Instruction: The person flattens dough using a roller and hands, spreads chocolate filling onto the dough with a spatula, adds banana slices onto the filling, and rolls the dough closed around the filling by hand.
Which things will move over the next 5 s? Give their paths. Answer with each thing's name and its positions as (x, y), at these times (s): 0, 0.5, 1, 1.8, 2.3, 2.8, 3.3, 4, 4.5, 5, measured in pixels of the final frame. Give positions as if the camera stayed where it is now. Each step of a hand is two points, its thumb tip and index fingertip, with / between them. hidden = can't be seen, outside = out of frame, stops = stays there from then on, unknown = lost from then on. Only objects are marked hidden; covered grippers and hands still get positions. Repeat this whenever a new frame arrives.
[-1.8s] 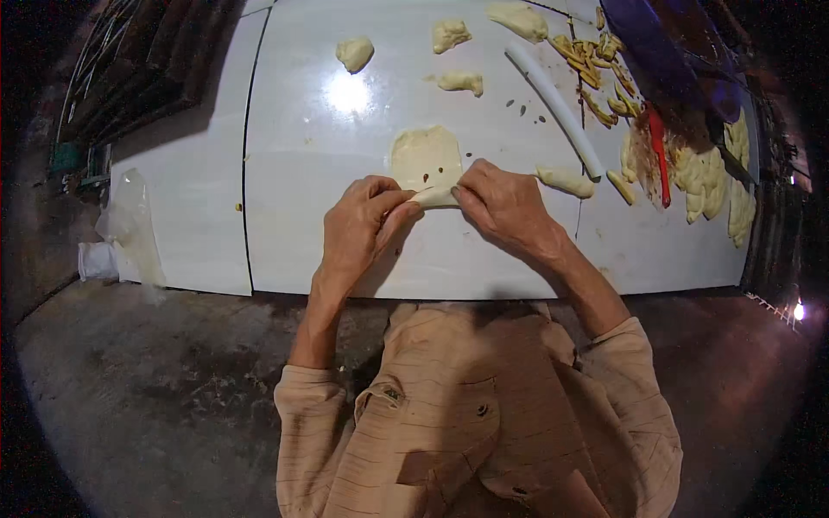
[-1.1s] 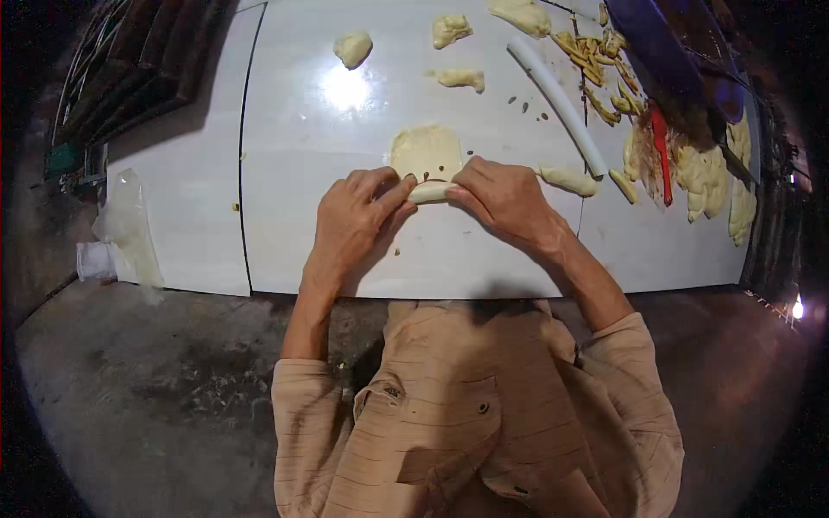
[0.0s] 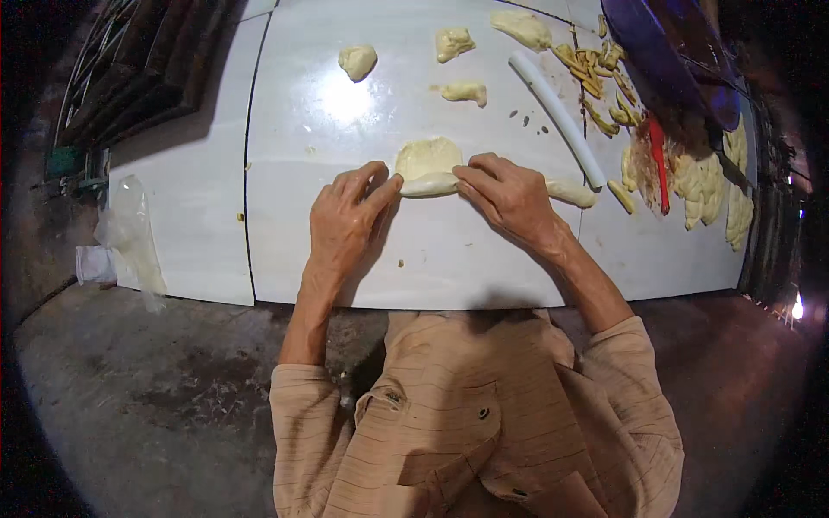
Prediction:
filled dough sheet / roll: (429, 172) (428, 162) (429, 152) (442, 132) (590, 158) (603, 176) (555, 184) (470, 185) (476, 189) (488, 176)
filled dough roll: (569, 193) (569, 193) (569, 193) (569, 193) (569, 193) (577, 194) (525, 201) (471, 200) (480, 203) (511, 192)
white rolling pin: (561, 117) (561, 117) (561, 117) (561, 117) (561, 117) (561, 117) (561, 117) (561, 117) (561, 117) (544, 124)
left hand: (394, 197)/(401, 176) (400, 189)/(408, 165) (400, 176)/(405, 153) (399, 152)/(402, 128) (524, 164)/(537, 148) (542, 191)/(548, 169) (447, 213)/(467, 172) (432, 213)/(421, 152) (428, 204)/(418, 160) (431, 202)/(423, 162)
right hand: (463, 190)/(461, 170) (459, 189)/(452, 163) (459, 175)/(451, 147) (443, 150)/(437, 131) (577, 177)/(573, 158) (576, 207)/(580, 173) (527, 206)/(513, 172) (476, 182)/(459, 158) (466, 195)/(459, 172) (572, 168)/(580, 150)

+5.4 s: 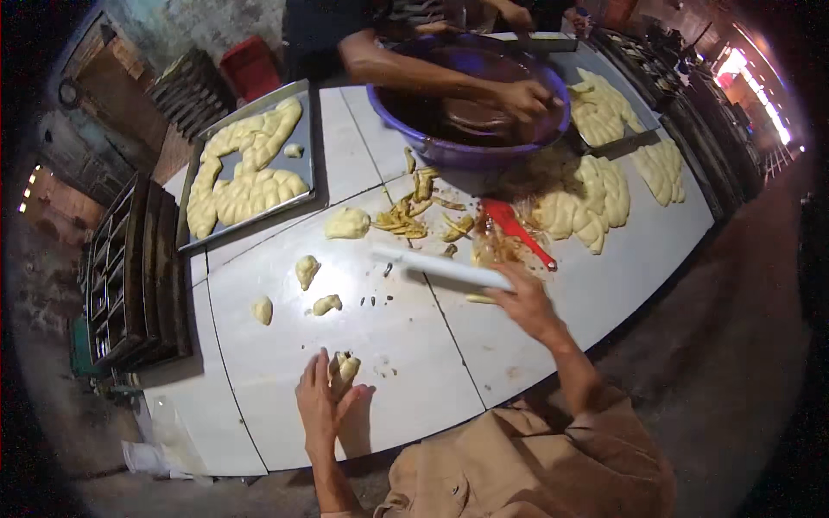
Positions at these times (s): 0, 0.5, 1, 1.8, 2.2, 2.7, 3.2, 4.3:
white rolling pin: (447, 269) (566, 243) (560, 237) stops
pile of banana slices: (414, 216) (414, 216) (414, 216) (427, 239) stops
long banana slice: (481, 299) (481, 299) (481, 299) (481, 299) (481, 299) (481, 299) (481, 299) (458, 213)
left hand: (356, 381)/(320, 346) (249, 234)/(218, 220) (398, 247)/(377, 214) (400, 249)/(392, 215) (410, 254)/(405, 217) (413, 254)/(403, 215) (398, 262)/(380, 224) (427, 273)/(395, 212)
right hand: (491, 290)/(492, 267) (581, 280)/(592, 263) (481, 239)/(482, 218) (383, 186)/(407, 173) (431, 205)/(432, 200) (428, 207)/(427, 206) (476, 252)/(477, 237) (449, 214)/(451, 195)

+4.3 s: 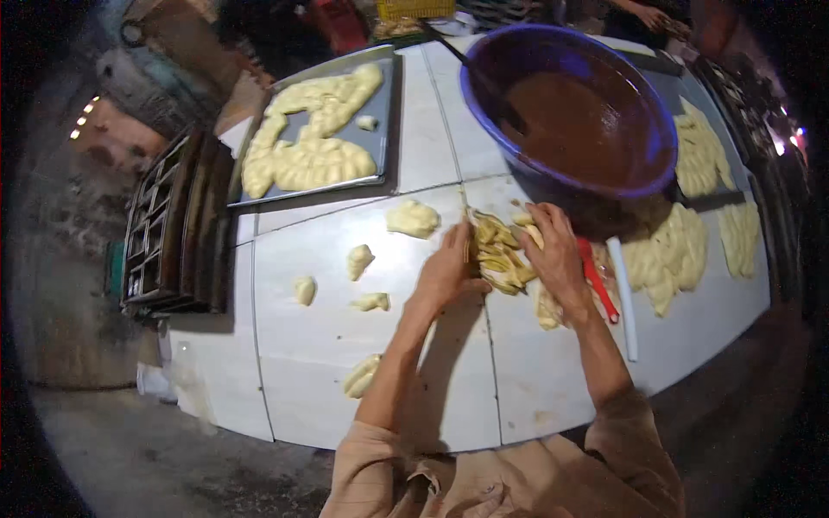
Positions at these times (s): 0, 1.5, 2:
left hand: (484, 285)/(466, 214) (433, 365)/(428, 328) (377, 396)/(339, 374)
right hand: (523, 232)/(530, 211) (620, 295)/(634, 274) (539, 311)/(545, 287)

